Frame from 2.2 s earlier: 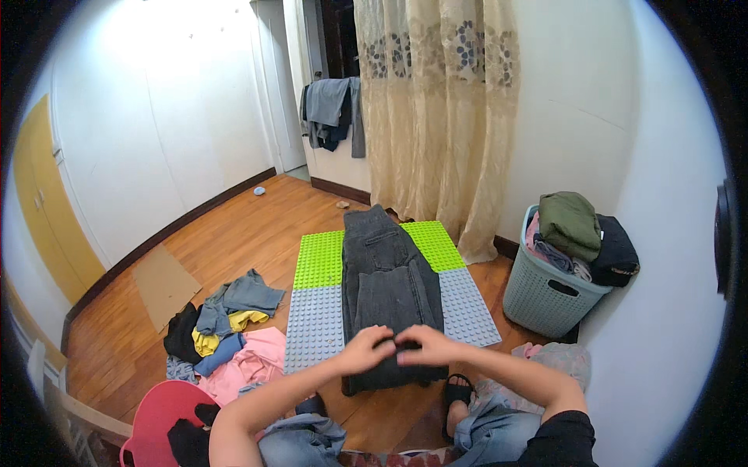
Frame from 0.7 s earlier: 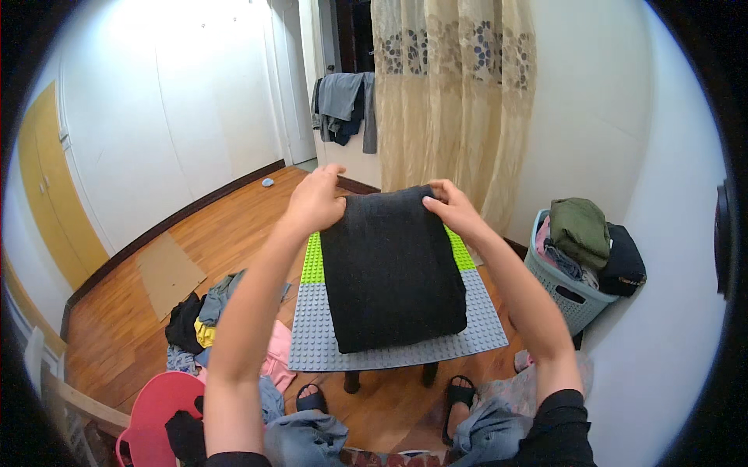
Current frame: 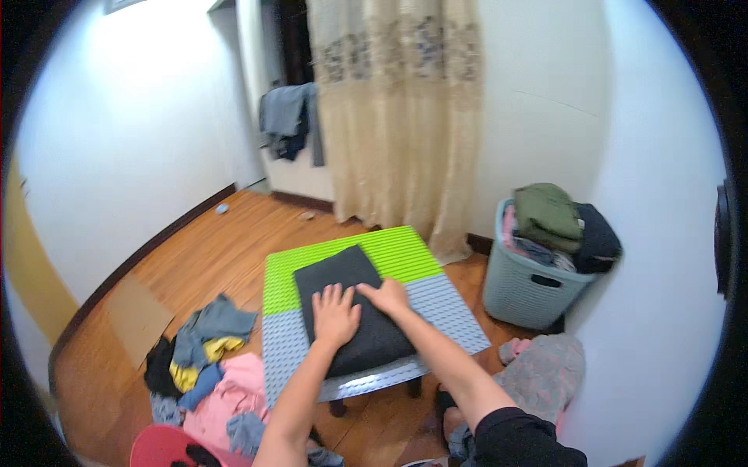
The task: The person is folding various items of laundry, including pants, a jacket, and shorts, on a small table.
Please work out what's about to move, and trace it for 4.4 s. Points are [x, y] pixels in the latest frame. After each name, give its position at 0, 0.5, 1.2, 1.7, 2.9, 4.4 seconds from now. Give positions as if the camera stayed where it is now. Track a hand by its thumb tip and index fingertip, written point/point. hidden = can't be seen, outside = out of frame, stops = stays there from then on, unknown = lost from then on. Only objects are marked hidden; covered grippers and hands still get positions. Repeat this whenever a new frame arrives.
dark gray jeans: [356, 313] [373, 326] [576, 148] [597, 209] [599, 222] [599, 222]
light blue denim shorts: [245, 432] [245, 432] [245, 432] [245, 432] [245, 432] [226, 253]
left hand: [354, 308]/[346, 288] [342, 309]/[342, 300] [352, 323]/[348, 303] [357, 338]/[356, 320] [260, 331]/[258, 330] [198, 216]/[194, 203]
right hand: [357, 288]/[381, 287] [360, 303]/[370, 286] [591, 134]/[596, 138] [579, 218]/[588, 213] [399, 348]/[392, 334] [291, 305]/[307, 247]

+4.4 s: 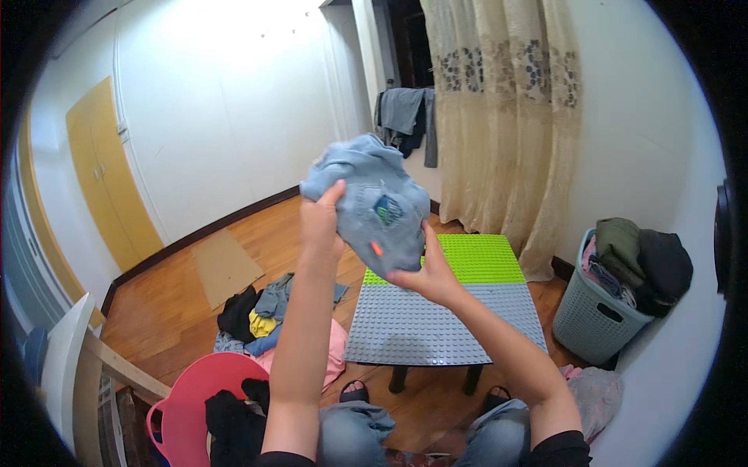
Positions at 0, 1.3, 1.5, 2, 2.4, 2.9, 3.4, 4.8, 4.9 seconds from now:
light blue denim shorts: [372, 208] [460, 249] [473, 272] [473, 272] [493, 321] [444, 260] [455, 305] [464, 313] [464, 313]
left hand: [341, 181]/[337, 171] [405, 216]/[409, 206] [398, 198]/[390, 190] [377, 182]/[372, 184] [468, 220]/[468, 214] [437, 180]/[433, 170] [424, 362]/[435, 348] [435, 328]/[444, 313] [435, 324]/[442, 314]
right hand: [399, 268]/[423, 225] [518, 213]/[505, 196] [526, 199]/[525, 193] [559, 195]/[554, 202] [493, 211]/[473, 209] [471, 210]/[470, 188] [471, 358]/[467, 344] [443, 348]/[444, 326] [447, 342]/[446, 326]

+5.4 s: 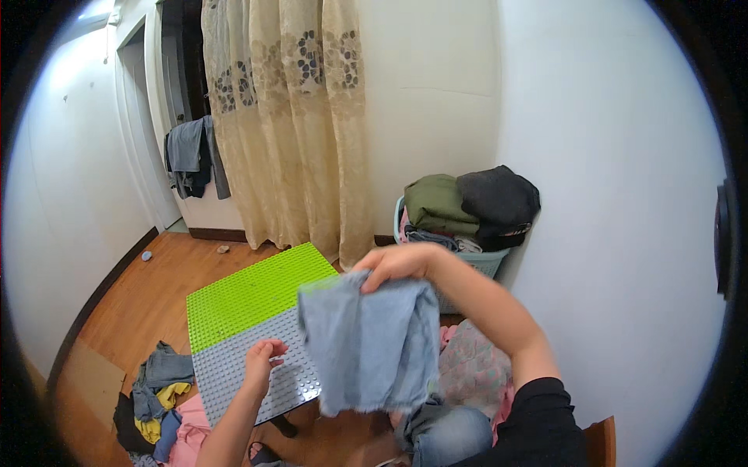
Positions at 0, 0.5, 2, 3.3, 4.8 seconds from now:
light blue denim shorts: [372, 341] [434, 158] hidden hidden hidden
left hand: [269, 342]/[279, 343] [299, 353]/[306, 354] [173, 406]/[174, 412] [184, 420]/[171, 419] [156, 425]/[154, 422]
right hand: [368, 292]/[346, 286] [443, 185]/[430, 173] [334, 257]/[342, 266] [361, 260]/[371, 264] [365, 256]/[375, 265]

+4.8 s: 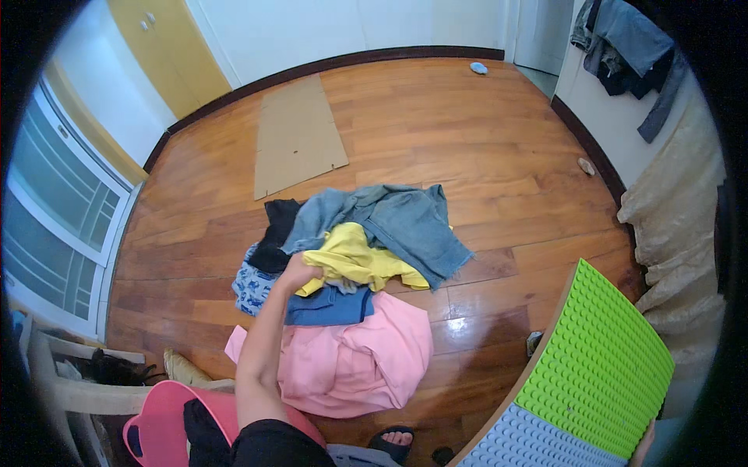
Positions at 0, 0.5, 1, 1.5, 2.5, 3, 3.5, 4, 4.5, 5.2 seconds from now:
bunch of yellow, black and denim clothes: [356, 243] [440, 376] hidden hidden hidden hidden hidden hidden hidden hidden
blue zippered vest: [328, 306] [328, 306] [332, 308] [336, 307] [328, 325] outside hidden hidden hidden hidden
blue patterned garment: [252, 287] [252, 287] [271, 271] [279, 273] [290, 211] hidden hidden hidden hidden hidden
left hand: [325, 273]/[327, 262] [401, 399]/[421, 402] [318, 292]/[300, 276] [306, 292]/[289, 283] [281, 236]/[257, 220] [241, 464]/[89, 327] unknown
right hand: [652, 420]/[641, 422] [640, 431]/[633, 430] [648, 424]/[642, 423] [656, 416]/[650, 415] [642, 443]/[649, 437] unknown

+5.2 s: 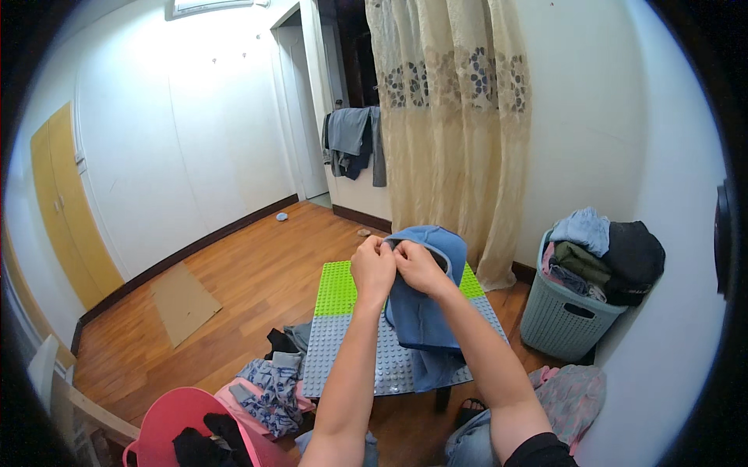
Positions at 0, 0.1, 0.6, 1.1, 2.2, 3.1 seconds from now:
blue zippered vest: [427, 298] [427, 299] [418, 304] [410, 301] [395, 310] [378, 295]
left hand: [385, 243]/[384, 246] [384, 243]/[382, 246] [371, 258]/[372, 256] [360, 251]/[361, 248] [375, 255]/[364, 251] [465, 280]/[464, 274]
right hand: [393, 253]/[395, 259] [390, 253]/[390, 258] [374, 271]/[374, 270] [365, 268]/[363, 265] [367, 262]/[365, 260] [377, 230]/[372, 231]

